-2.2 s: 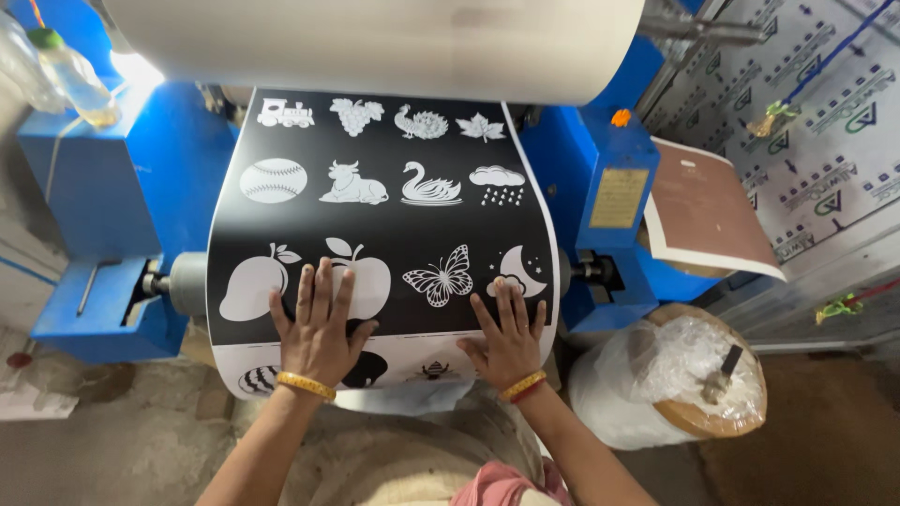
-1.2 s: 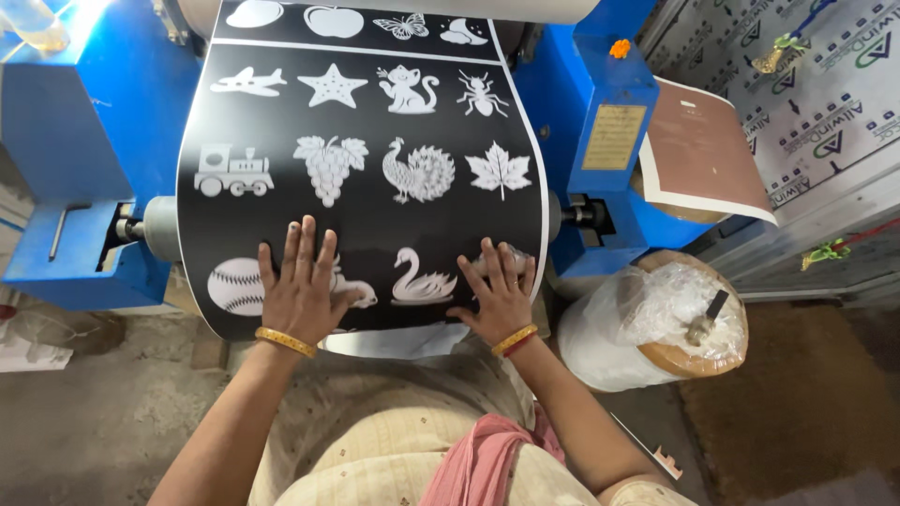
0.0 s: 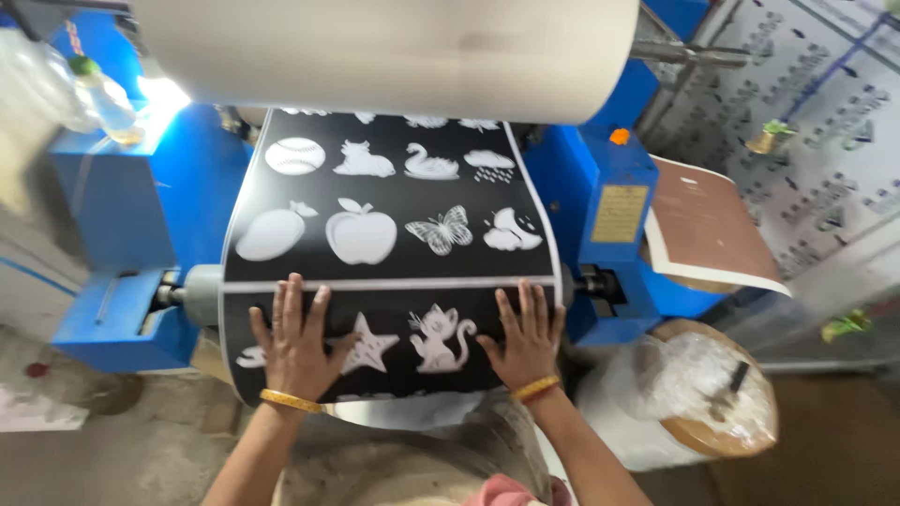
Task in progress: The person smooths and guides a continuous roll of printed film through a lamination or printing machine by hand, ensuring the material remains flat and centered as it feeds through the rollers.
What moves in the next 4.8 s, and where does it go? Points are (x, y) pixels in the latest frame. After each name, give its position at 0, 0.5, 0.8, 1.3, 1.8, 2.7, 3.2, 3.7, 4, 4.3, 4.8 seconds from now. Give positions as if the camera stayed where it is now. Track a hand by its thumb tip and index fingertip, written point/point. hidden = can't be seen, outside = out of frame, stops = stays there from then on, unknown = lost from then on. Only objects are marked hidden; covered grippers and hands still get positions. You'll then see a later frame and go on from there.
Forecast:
left hand: (356, 335)/(325, 289) (344, 320)/(322, 288) (349, 325)/(328, 292) (346, 326)/(328, 292) (348, 323)/(331, 288) (355, 324)/(331, 285) (350, 325)/(333, 286) (352, 320)/(336, 282) (354, 324)/(336, 288) (348, 338)/(336, 304) (302, 348)/(272, 309)
right hand: (478, 337)/(501, 292) (477, 333)/(498, 290) (474, 340)/(494, 298) (471, 343)/(492, 300) (475, 347)/(496, 304) (464, 349)/(485, 303) (464, 351)/(485, 305) (463, 351)/(483, 306) (464, 350)/(483, 302) (464, 335)/(484, 288) (476, 331)/(499, 288)

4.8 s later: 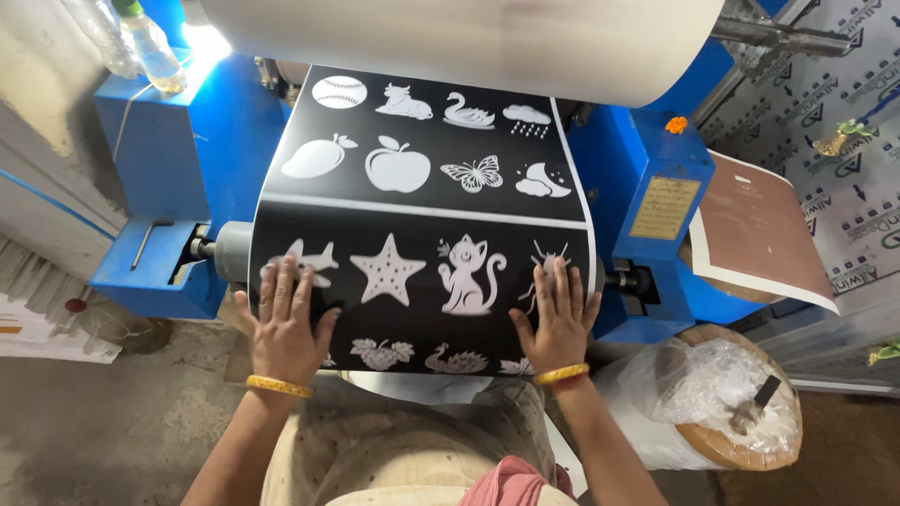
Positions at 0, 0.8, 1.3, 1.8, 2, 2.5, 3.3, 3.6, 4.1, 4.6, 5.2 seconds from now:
left hand: (336, 310)/(310, 269) (445, 263)/(429, 211) (385, 304)/(354, 252) (373, 379)/(354, 338) (380, 362)/(363, 321) (526, 365)/(541, 318) (356, 274)/(320, 224) (357, 335)/(322, 292) (352, 343)/(331, 305) (514, 343)/(521, 299) (428, 229)/(413, 187)
right hand: (510, 311)/(539, 270) (491, 359)/(512, 315) (476, 321)/(493, 275) (495, 300)/(519, 255) (489, 334)/(515, 291) (485, 405)/(499, 370) (488, 305)/(510, 259) (494, 240)/(514, 202) (482, 293)/(507, 245) (479, 384)/(497, 347) (494, 391)/(499, 353)

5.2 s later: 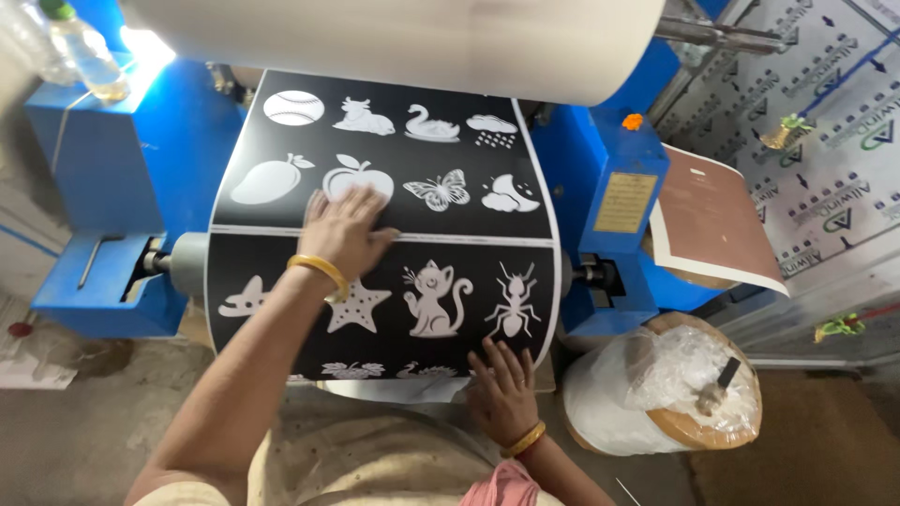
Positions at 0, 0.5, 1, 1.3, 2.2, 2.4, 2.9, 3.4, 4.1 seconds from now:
left hand: (397, 232)/(380, 191) (301, 305)/(258, 250) (294, 372)/(261, 338) (303, 366)/(278, 330) (503, 287)/(504, 240) (447, 234)/(440, 194) (306, 265)/(272, 216) (297, 358)/(269, 321) (359, 337)/(350, 303)
right hand: (471, 390)/(474, 352) (471, 275)/(493, 232) (348, 313)/(345, 256) (381, 280)/(385, 229) (489, 360)/(508, 321) (488, 381)/(503, 343) (466, 284)/(485, 239) (348, 298)/(344, 244) (467, 275)/(489, 233)

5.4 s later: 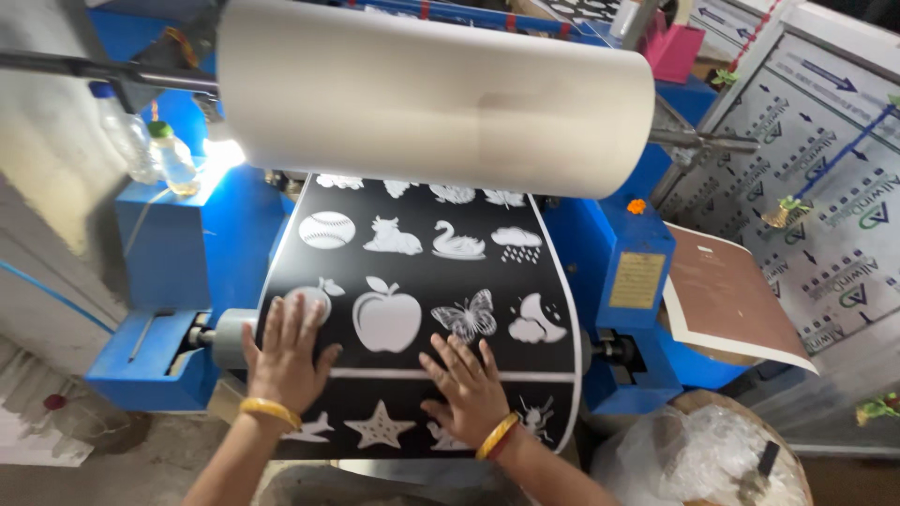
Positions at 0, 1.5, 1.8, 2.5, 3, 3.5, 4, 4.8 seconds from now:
left hand: (336, 346)/(318, 300) (524, 405)/(535, 361) (460, 311)/(453, 274) (304, 406)/(274, 359) (301, 445)/(284, 408) (338, 421)/(325, 382) (497, 395)/(494, 338) (323, 367)/(291, 319)
right hand: (423, 402)/(425, 355) (504, 438)/(520, 396) (499, 430)/(518, 386) (490, 288)/(502, 258) (421, 277)/(439, 244) (501, 285)/(523, 258) (509, 383)/(539, 337) (476, 386)/(499, 337)

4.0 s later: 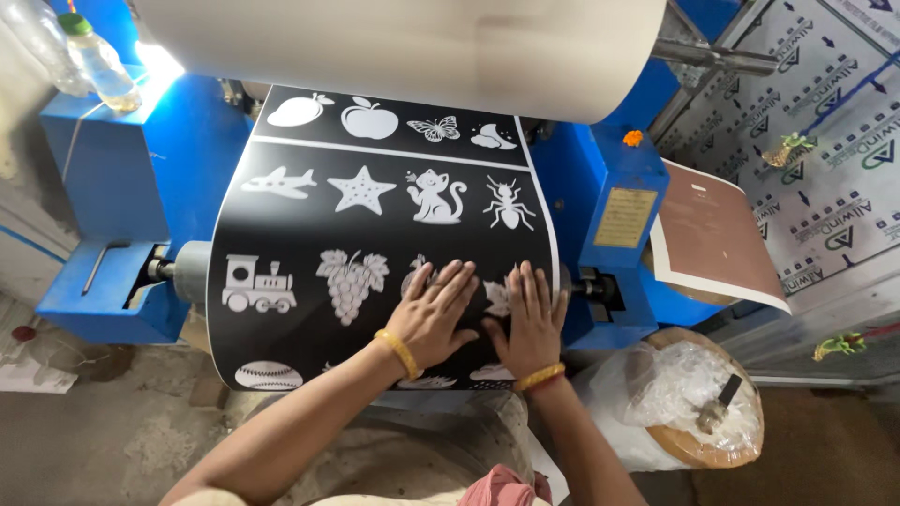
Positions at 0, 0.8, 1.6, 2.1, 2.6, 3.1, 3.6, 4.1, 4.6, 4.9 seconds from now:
left hand: (472, 331)/(470, 275) (292, 303)/(254, 254) (289, 358)/(274, 331) (467, 340)/(476, 296) (353, 258)/(332, 215) (295, 361)/(269, 317) (288, 398)/(271, 365) (421, 362)/(426, 327) (399, 267)/(380, 217) (298, 307)/(264, 256)
right hand: (484, 319)/(516, 273) (451, 322)/(475, 273) (486, 242)/(502, 211) (494, 337)/(523, 296) (487, 358)/(509, 317) (359, 323)/(358, 269) (451, 244)/(467, 208) (495, 333)/(520, 290) (485, 371)/(510, 330) (458, 357)/(480, 310)

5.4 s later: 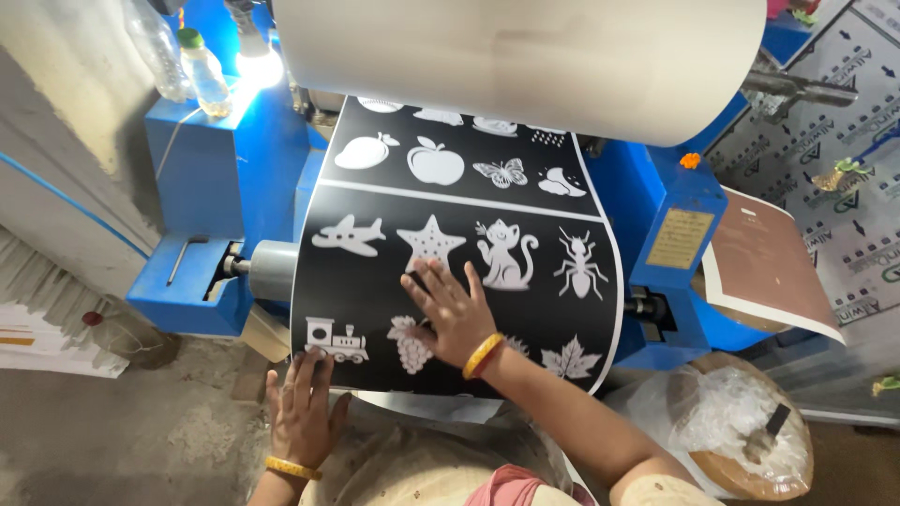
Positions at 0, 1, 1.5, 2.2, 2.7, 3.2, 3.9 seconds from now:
left hand: (347, 395)/(327, 355) (526, 352)/(541, 305) (382, 241)/(358, 201) (339, 376)/(324, 343) (396, 359)/(400, 327) (516, 296)/(515, 250) (356, 338)/(324, 293)
right hand: (408, 332)/(408, 277) (528, 359)/(562, 315) (561, 356)/(596, 317) (431, 310)/(435, 260) (555, 290)/(579, 255) (634, 439)/(675, 364) (494, 376)/(521, 306)

